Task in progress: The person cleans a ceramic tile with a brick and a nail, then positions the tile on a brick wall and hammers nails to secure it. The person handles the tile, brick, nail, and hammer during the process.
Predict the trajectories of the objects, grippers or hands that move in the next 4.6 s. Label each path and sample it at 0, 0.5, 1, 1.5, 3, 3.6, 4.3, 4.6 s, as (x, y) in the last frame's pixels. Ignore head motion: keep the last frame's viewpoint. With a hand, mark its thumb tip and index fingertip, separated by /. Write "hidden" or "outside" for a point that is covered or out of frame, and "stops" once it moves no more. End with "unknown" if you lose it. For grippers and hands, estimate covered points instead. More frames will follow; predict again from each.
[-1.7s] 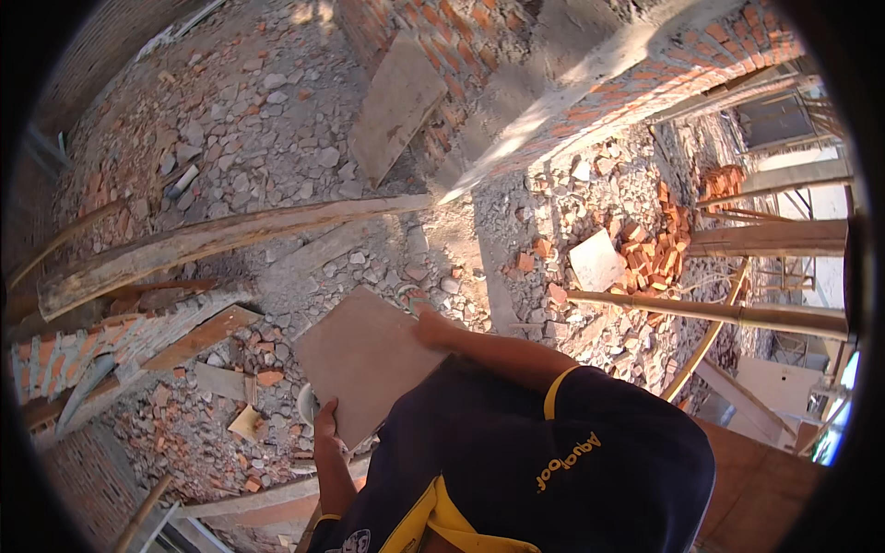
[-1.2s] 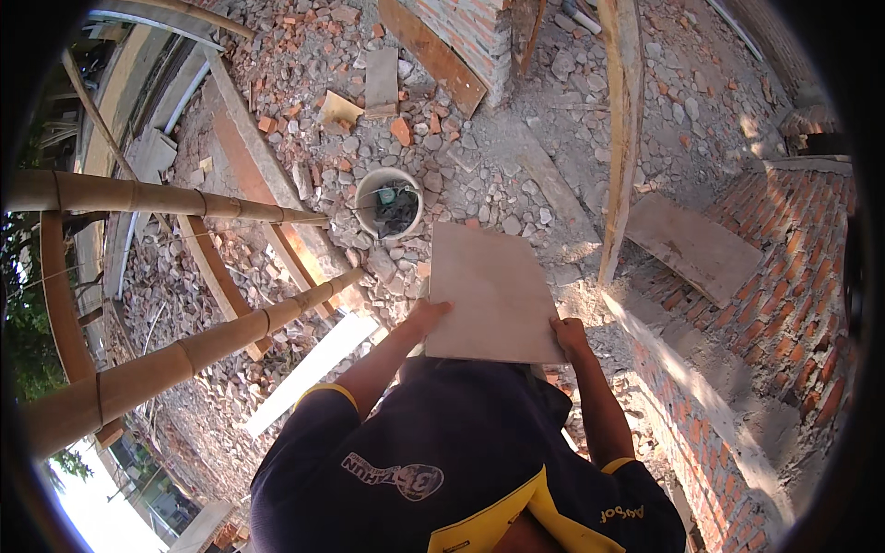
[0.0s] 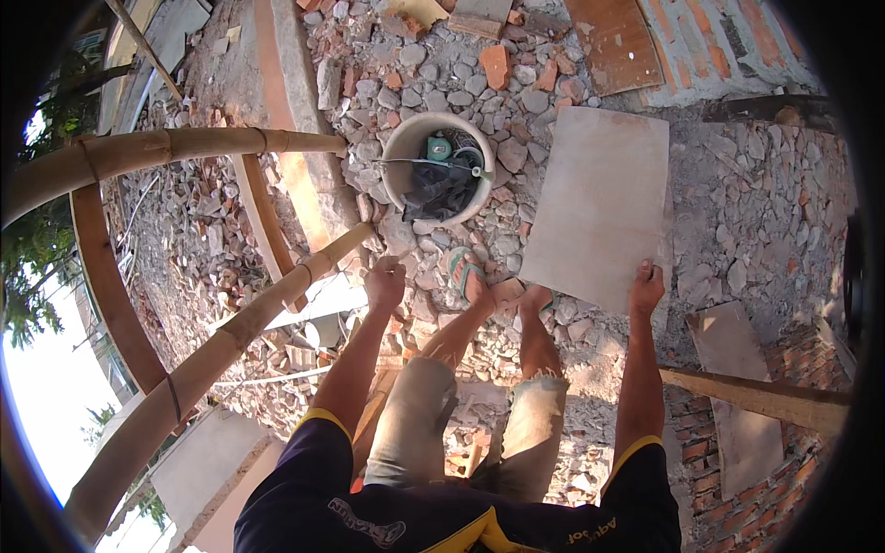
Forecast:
flat beige rectangular tile: (600, 207) (598, 199) (593, 197) (594, 200) (589, 186) stops
long thin metal rod: hidden (393, 167) (384, 163) (340, 166) (388, 185) (393, 237) (416, 279) (416, 291)
left hand: (398, 265)/(395, 260) (361, 165)/(357, 158) (352, 157)/(351, 158) (288, 203)/(290, 206) (364, 212)/(359, 212) (338, 273)/(326, 276) (382, 345)/(379, 344) (398, 366)/(396, 365)
right hand: (643, 262)/(646, 265) (636, 265)/(646, 260) (631, 267)/(639, 263) (626, 267)/(633, 265) (432, 212)/(439, 205) (449, 198)/(441, 199) (427, 162)/(434, 135) (447, 160)/(451, 151)

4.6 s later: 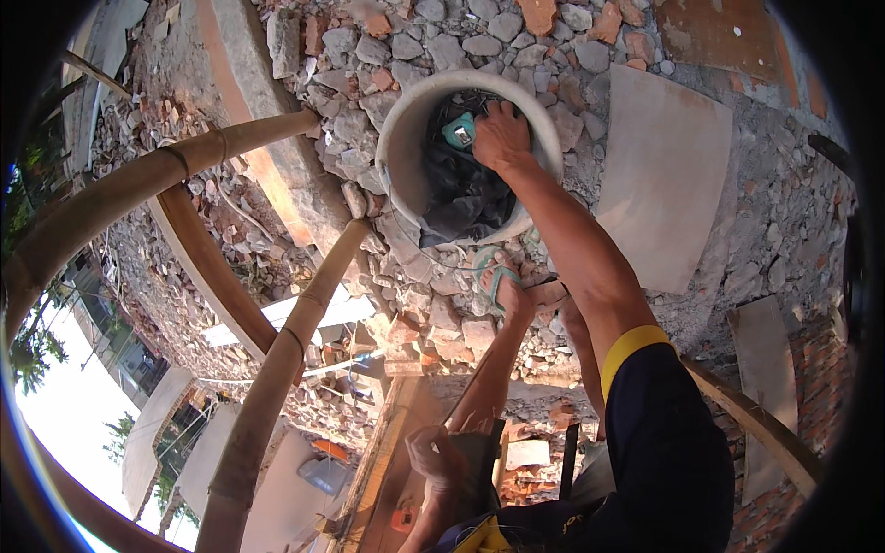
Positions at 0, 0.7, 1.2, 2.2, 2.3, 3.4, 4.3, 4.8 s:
flat beige rectangular tile: (664, 177) (664, 177) (664, 177) (664, 177) (664, 177) (664, 177) (664, 177) (605, 159)
broken orange brick: (536, 12) (536, 12) (536, 12) (536, 12) (536, 12) (536, 12) (575, 23) (704, 118)
small metal nail: hidden hidden (488, 180) (547, 273) (546, 273) hidden (562, 183) (527, 177)
long thin metal rod: (450, 337) (450, 366) (380, 396) (404, 148) stops
left hand: (438, 429)/(437, 432) (427, 419)/(424, 423) (323, 451)/(320, 454) (552, 270)/(553, 263) (552, 269)/(554, 268) (567, 238)/(566, 228) (570, 190)/(562, 192) (538, 177)/(534, 183)
right hand: (472, 137)/(475, 123) (428, 142)/(425, 143) (508, 154)/(507, 137) (554, 277)/(545, 278) (552, 277)/(542, 280) (613, 19)/(622, 11) (602, 25)/(577, 18) (724, 148)/(699, 116)

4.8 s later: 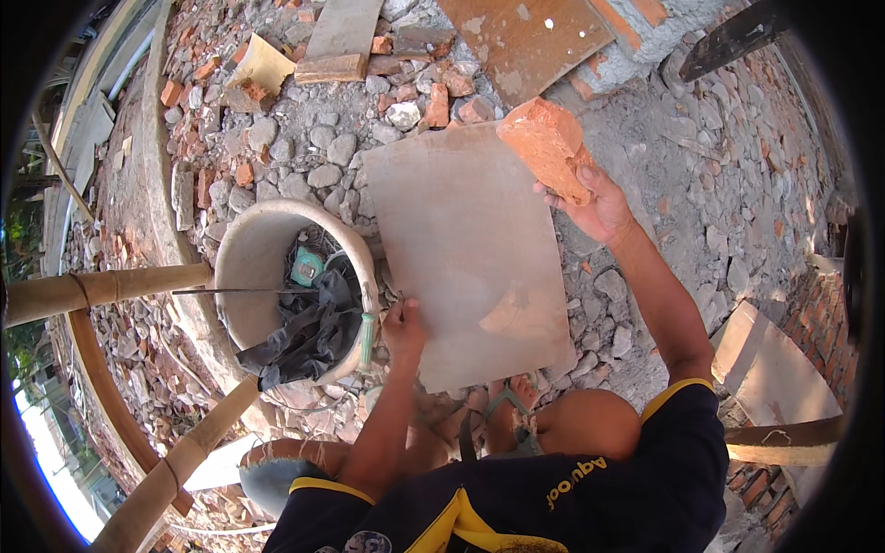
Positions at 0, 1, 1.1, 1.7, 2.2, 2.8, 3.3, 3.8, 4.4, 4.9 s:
flat beige rectangular tile: (470, 256) (472, 267) (472, 268) (546, 228) (537, 213) (500, 245) (487, 245) (472, 242) (509, 248) (569, 261)
broken orange brick: (548, 147) (585, 254) (583, 259) (606, 375) (659, 260) (571, 371) (571, 342) (595, 325) (636, 335) (570, 402)
small metal nail: (402, 304) (408, 300) (399, 292) hidden hidden (392, 211) (376, 181) (362, 200) (463, 165) (555, 142)
left hand: (412, 300)/(415, 308) (417, 298)/(417, 301) (410, 291)/(411, 295) (556, 128)/(551, 121) (441, 282)/(453, 286) (403, 208)/(408, 211) (380, 176)/(383, 179) (367, 201)/(364, 202) (391, 211)/(403, 218) (557, 147)/(549, 141)
right hand: (585, 166)/(550, 151) (586, 272)/(577, 254) (587, 275)/(578, 257) (609, 381)/(622, 340) (657, 269)/(655, 263) (579, 386)/(577, 373) (570, 363)/(573, 343) (592, 339)/(594, 328) (639, 346)/(640, 325) (587, 417)/(595, 397)

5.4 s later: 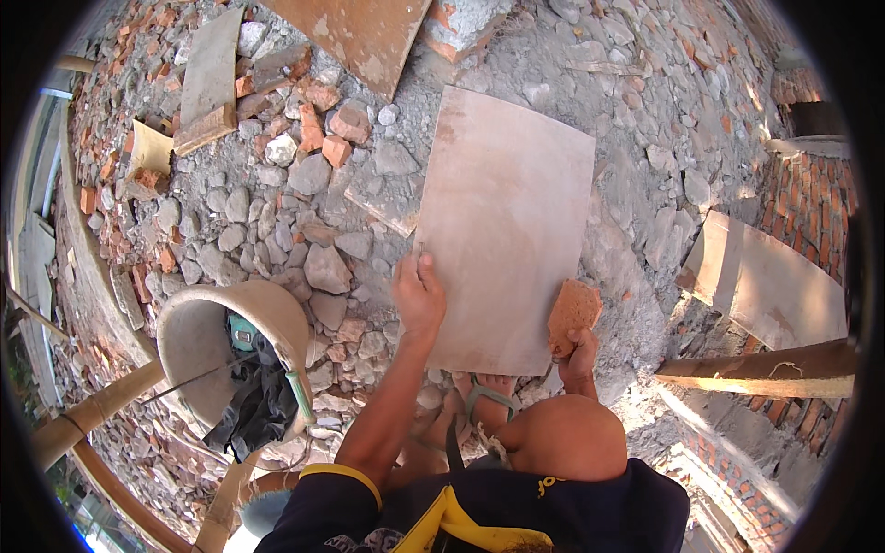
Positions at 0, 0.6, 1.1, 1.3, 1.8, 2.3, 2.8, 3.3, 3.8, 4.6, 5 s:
flat beige rectangular tile: (502, 232) (484, 207) (484, 207) (484, 207) (484, 207) (484, 207) (484, 207) (484, 207) (484, 219) (446, 242) (447, 231)
broken orange brick: (573, 317) (510, 312) (554, 325) (565, 316) (579, 212) (554, 161) (582, 193) (622, 173) (602, 156) (574, 195) (579, 172)
small metal nail: (420, 252) (479, 144) (520, 164) (518, 162) (523, 170) (518, 185) (511, 168) (471, 182) hidden hidden hidden
left hand: (427, 257)/(425, 260) (482, 152)/(480, 144) (524, 172)/(523, 166) (522, 168)/(522, 164) (525, 172)/(525, 168) (519, 185)/(527, 173) (521, 168)/(517, 174) (479, 179)/(475, 184) (369, 182)/(362, 194) (338, 189)/(335, 203) (337, 169)/(335, 184)
right hand: (571, 335)/(564, 320) (509, 332)/(502, 317) (555, 341)/(538, 317) (567, 337)/(552, 308) (569, 223)/(588, 201) (547, 183)/(577, 131) (569, 198)/(614, 181) (618, 174)/(647, 164) (601, 152)/(620, 133) (573, 197)/(593, 171) (578, 170)/(595, 149)

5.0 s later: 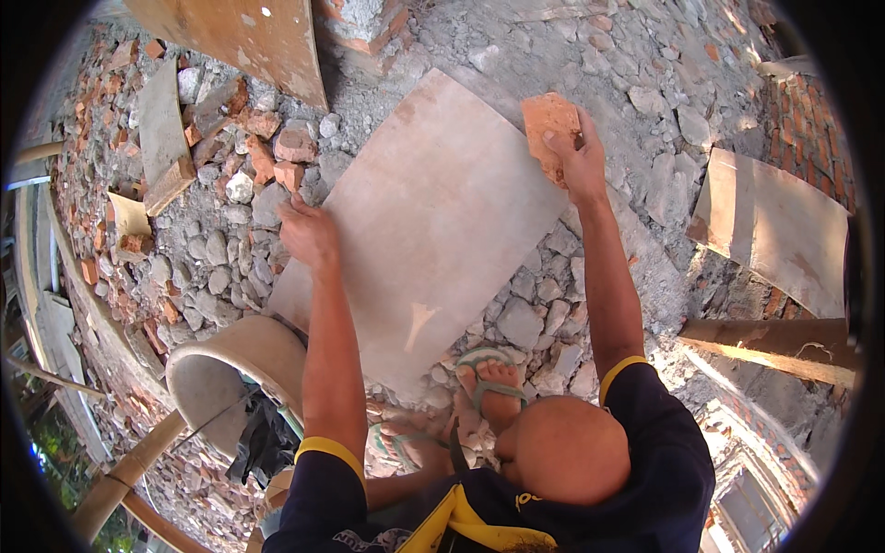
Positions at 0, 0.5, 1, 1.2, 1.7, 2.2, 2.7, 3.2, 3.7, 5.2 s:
broken orange brick: (552, 134) (562, 132) (543, 150) (513, 156) (478, 145) (511, 115) (459, 149) (524, 124) (562, 128) (554, 128)
small metal nail: hidden (402, 157) (448, 161) (451, 160) (458, 175) (462, 168) (460, 178) (466, 168) (468, 166) (440, 144)
left hand: (295, 193)/(298, 208) (408, 162)/(405, 155) (458, 162)/(452, 159) (457, 162)/(451, 157) (460, 173)/(461, 164) (459, 170)/(463, 159) (462, 173)/(463, 166) (465, 174)/(466, 168) (453, 173)/(450, 154) (433, 183)/(410, 159)
right hand: (549, 133)/(566, 104) (558, 127)/(569, 111) (540, 166)/(572, 117) (506, 175)/(541, 110) (481, 177)/(499, 103) (503, 155)/(543, 91) (476, 182)/(466, 120) (498, 164)/(541, 106) (564, 133)/(589, 102) (456, 123)/(450, 124)

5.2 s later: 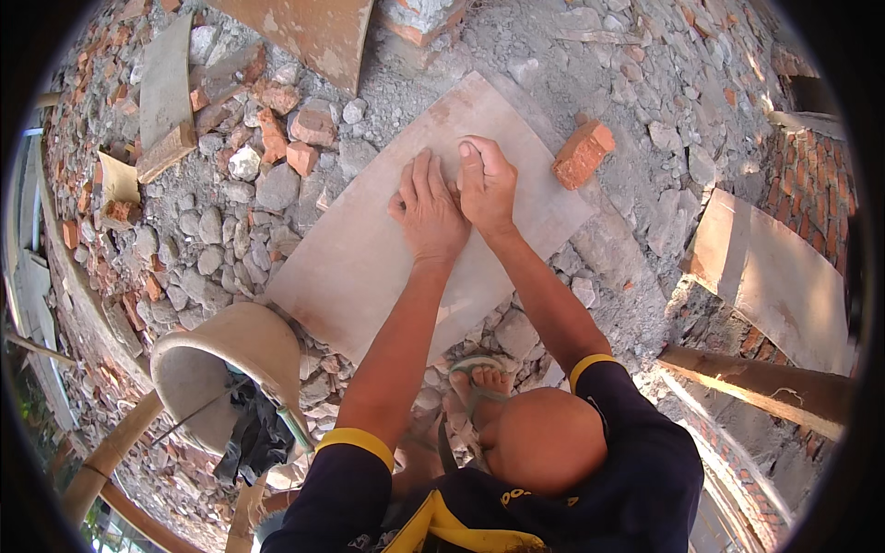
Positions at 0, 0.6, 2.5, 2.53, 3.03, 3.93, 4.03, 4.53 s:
flat beige rectangular tile: (431, 228) (431, 228) (431, 228) (431, 228) (431, 228) (427, 237) (430, 242) (444, 246)
small metal nail: (466, 149) (487, 139) (471, 167) (475, 171) (470, 169) (494, 182) (497, 183) (510, 191)
right hand: (490, 133)/(483, 132) (484, 137)/(479, 134) (518, 182)/(526, 192) (516, 181)/(524, 191) (492, 161)/(502, 175) (502, 199)/(500, 197) (506, 200)/(504, 198) (529, 210)/(531, 207)

